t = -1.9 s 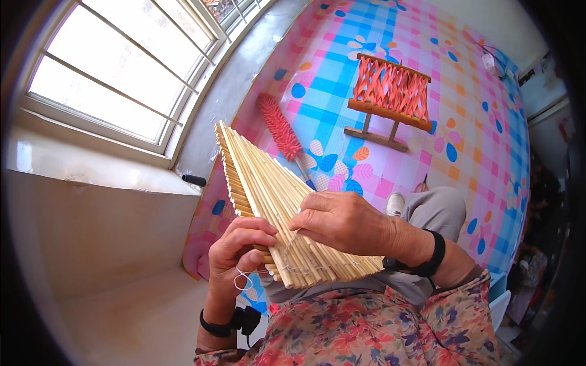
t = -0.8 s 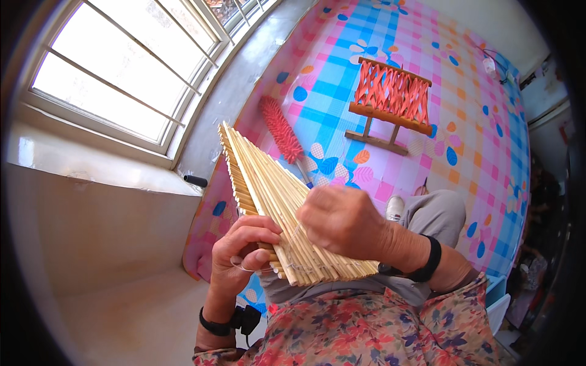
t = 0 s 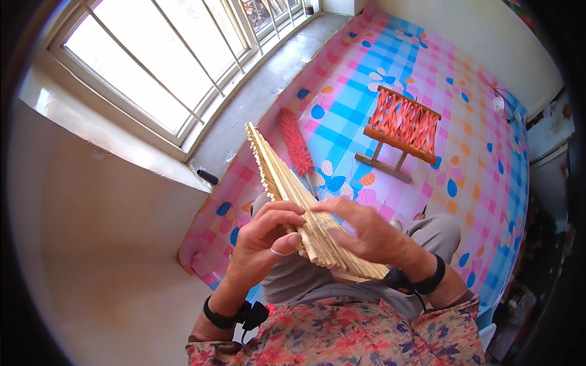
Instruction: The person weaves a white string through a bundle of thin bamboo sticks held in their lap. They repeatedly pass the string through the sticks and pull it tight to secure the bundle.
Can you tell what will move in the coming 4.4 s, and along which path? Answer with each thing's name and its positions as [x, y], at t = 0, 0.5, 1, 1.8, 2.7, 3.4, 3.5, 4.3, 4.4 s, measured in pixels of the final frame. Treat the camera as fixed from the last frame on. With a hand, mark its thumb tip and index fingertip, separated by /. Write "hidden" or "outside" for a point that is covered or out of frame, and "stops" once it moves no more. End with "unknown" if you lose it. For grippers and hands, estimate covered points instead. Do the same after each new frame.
bundle of thin bamboo sticks: [300, 206] [302, 215] [300, 211] [299, 202] [292, 210] [303, 208] [305, 209] [314, 233] [314, 235]
white string: [307, 224] [319, 226] [333, 226] [345, 201] [362, 189] [356, 191] [354, 197] [375, 220] [355, 222]
left hand: [301, 238]/[303, 223] [289, 224]/[289, 216] [309, 242]/[311, 217] [315, 241]/[319, 216] [317, 246]/[319, 225] [317, 261]/[325, 241] [316, 264]/[326, 241] [299, 270]/[312, 238] [295, 267]/[310, 236]
right hand: [332, 231]/[316, 210] [331, 224]/[330, 218] [343, 227]/[343, 225] [368, 175]/[357, 191] [395, 129]/[387, 133] [374, 122]/[368, 132] [375, 126]/[367, 135] [435, 210]/[434, 206] [419, 206]/[416, 197]

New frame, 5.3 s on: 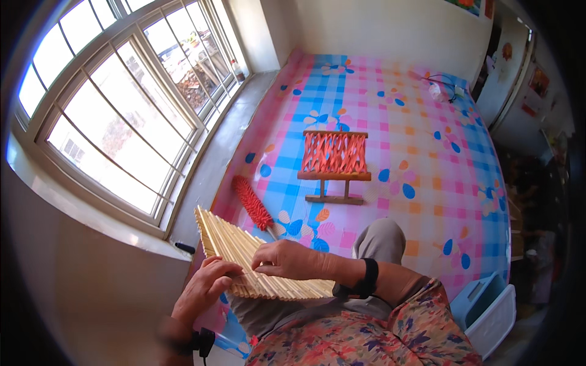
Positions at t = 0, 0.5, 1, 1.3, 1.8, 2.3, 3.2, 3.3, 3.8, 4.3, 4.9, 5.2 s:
bundle of thin bamboo sticks: [247, 261] [269, 263] [265, 265] [266, 264] [250, 257] [264, 267] [266, 269] [266, 269] [266, 269] [266, 269] [266, 269] [257, 273]
white string: [252, 271] [311, 236] [348, 230] [351, 230] [261, 261] [318, 244] [328, 229] [330, 228] [333, 223] [336, 212] [308, 212] [252, 257]
left hand: [241, 288]/[239, 271] [258, 273]/[250, 269] [250, 270]/[243, 268] [253, 268]/[245, 265] [261, 265]/[255, 264] [251, 272]/[246, 270] [324, 237]/[318, 235] [312, 232]/[308, 235] [267, 240]/[264, 242] [268, 249]/[266, 251] [252, 258]/[254, 252] [212, 272]/[221, 259]
right hand: [256, 272]/[255, 267] [359, 212]/[357, 209] [429, 191]/[430, 190] [442, 196]/[442, 194] [262, 270]/[257, 257] [380, 219]/[378, 217] [342, 227]/[339, 224] [349, 223]/[346, 222] [394, 207]/[393, 206] [419, 166]/[414, 166] [379, 143]/[374, 130] [276, 246]/[270, 244]

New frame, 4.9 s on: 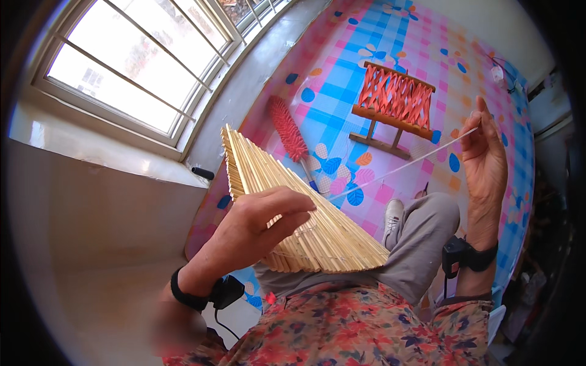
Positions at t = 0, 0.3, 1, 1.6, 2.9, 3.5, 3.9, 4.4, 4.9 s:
bundle of thin bamboo sticks: [293, 215] [287, 218] [279, 224] [282, 225] [330, 172] [330, 174] [323, 177] stops
white string: [394, 171] [300, 214] [311, 209] [310, 208] [346, 177] [350, 185] [348, 198] [349, 195] [345, 195]
left hand: [302, 218]/[307, 210] [239, 223]/[253, 209] [258, 262]/[256, 224] [258, 265]/[257, 225] [309, 179]/[315, 166] [318, 200]/[315, 178] [308, 217]/[305, 195] [307, 222]/[300, 201] [310, 224]/[304, 201]
right hand: [486, 116]/[477, 96] [336, 204]/[328, 200] [302, 256]/[281, 249] [301, 257]/[278, 250] [363, 183]/[341, 182] [361, 189]/[342, 185] [369, 196]/[349, 194] [376, 196]/[352, 198] [371, 197]/[344, 201]

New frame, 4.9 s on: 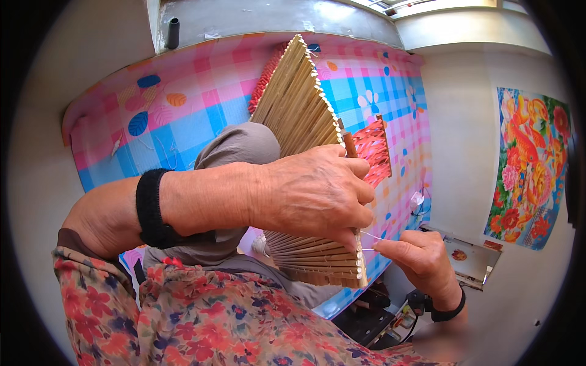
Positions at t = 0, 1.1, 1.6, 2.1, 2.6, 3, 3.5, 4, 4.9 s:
bundle of thin bamboo sticks: [304, 169] [302, 169] [305, 165] [301, 184] [295, 190] [300, 176] [299, 176] [296, 166] [302, 172]
white string: [370, 236] [369, 238] [371, 230] [338, 214] [330, 228] [338, 223] hidden hidden hidden
left hand: [340, 246]/[350, 222] [334, 251]/[342, 225] [340, 229]/[355, 213] [285, 232]/[305, 222] [258, 268]/[285, 228] [278, 262]/[299, 232] [284, 255]/[302, 235] [287, 252]/[305, 234] [290, 232]/[313, 211]
right hand: [389, 253]/[378, 247] [376, 258]/[362, 250] [375, 248]/[369, 242] [337, 282]/[343, 265] [316, 287]/[326, 279] [323, 279]/[330, 274] [322, 273]/[326, 266] [302, 266]/[309, 257] [293, 292]/[336, 249]

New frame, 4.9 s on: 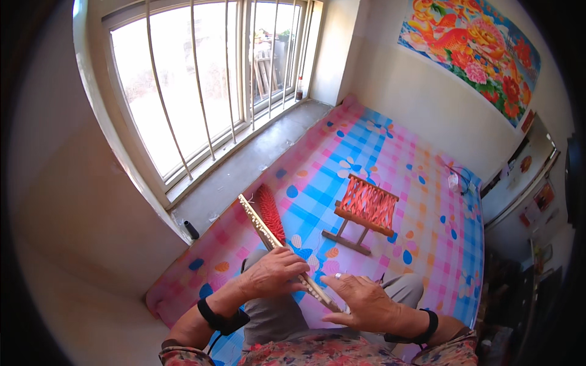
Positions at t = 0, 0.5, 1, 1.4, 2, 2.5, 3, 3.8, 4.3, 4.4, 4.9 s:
bundle of thin bamboo sticks: [286, 256] [297, 260] [319, 263] [348, 259] [350, 267] [348, 269] [347, 270] [332, 249] [338, 272] stops
white string: hidden hidden hidden hidden hidden hidden hidden [380, 289] [397, 316] [401, 322] [366, 319]
left hand: [305, 289]/[308, 270] [298, 278]/[307, 261] [328, 253]/[322, 242] [352, 244]/[343, 238] [367, 246]/[359, 241] [367, 244]/[359, 239] [368, 243]/[361, 238] [358, 241]/[352, 235] [366, 290]/[362, 277] [365, 291]/[362, 279] [367, 294]/[364, 282]
right hand: [322, 319]/[324, 279] [333, 305]/[334, 289] [366, 263]/[365, 248] [378, 269]/[379, 269] [369, 252]/[366, 251] [371, 249]/[369, 252] [371, 248]/[370, 249] [406, 333]/[408, 332] [374, 308]/[379, 294] [365, 303]/[366, 293] [376, 343]/[372, 341]

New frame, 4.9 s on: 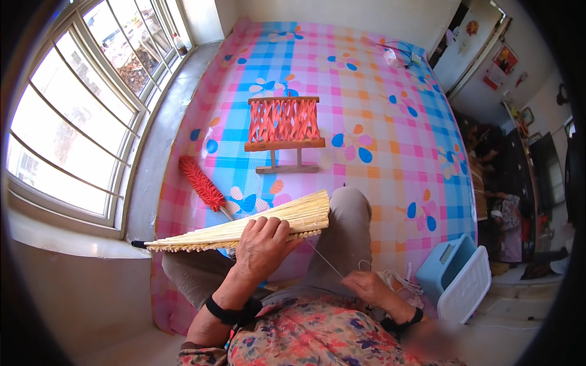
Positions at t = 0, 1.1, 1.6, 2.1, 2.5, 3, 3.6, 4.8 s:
bundle of thin bamboo sticks: [252, 229] [246, 224] [248, 224] [241, 222] [242, 222] [239, 217] [252, 219] [263, 204]
white string: [325, 260] [309, 265] [318, 266] [358, 242] [361, 236] hidden hidden [353, 240]
left hand: [300, 241]/[286, 230] [295, 215]/[290, 208] [303, 215]/[298, 206] [281, 223]/[276, 209] [272, 223]/[264, 219] [246, 217]/[244, 209] [249, 222]/[249, 212] [229, 214]/[232, 202]
right hand: [348, 285]/[344, 284] [296, 330]/[302, 323] [304, 328]/[309, 325] [387, 251]/[381, 256] [377, 245]/[386, 229] [301, 219]/[307, 187] [288, 218]/[291, 205] [272, 211]/[285, 183]

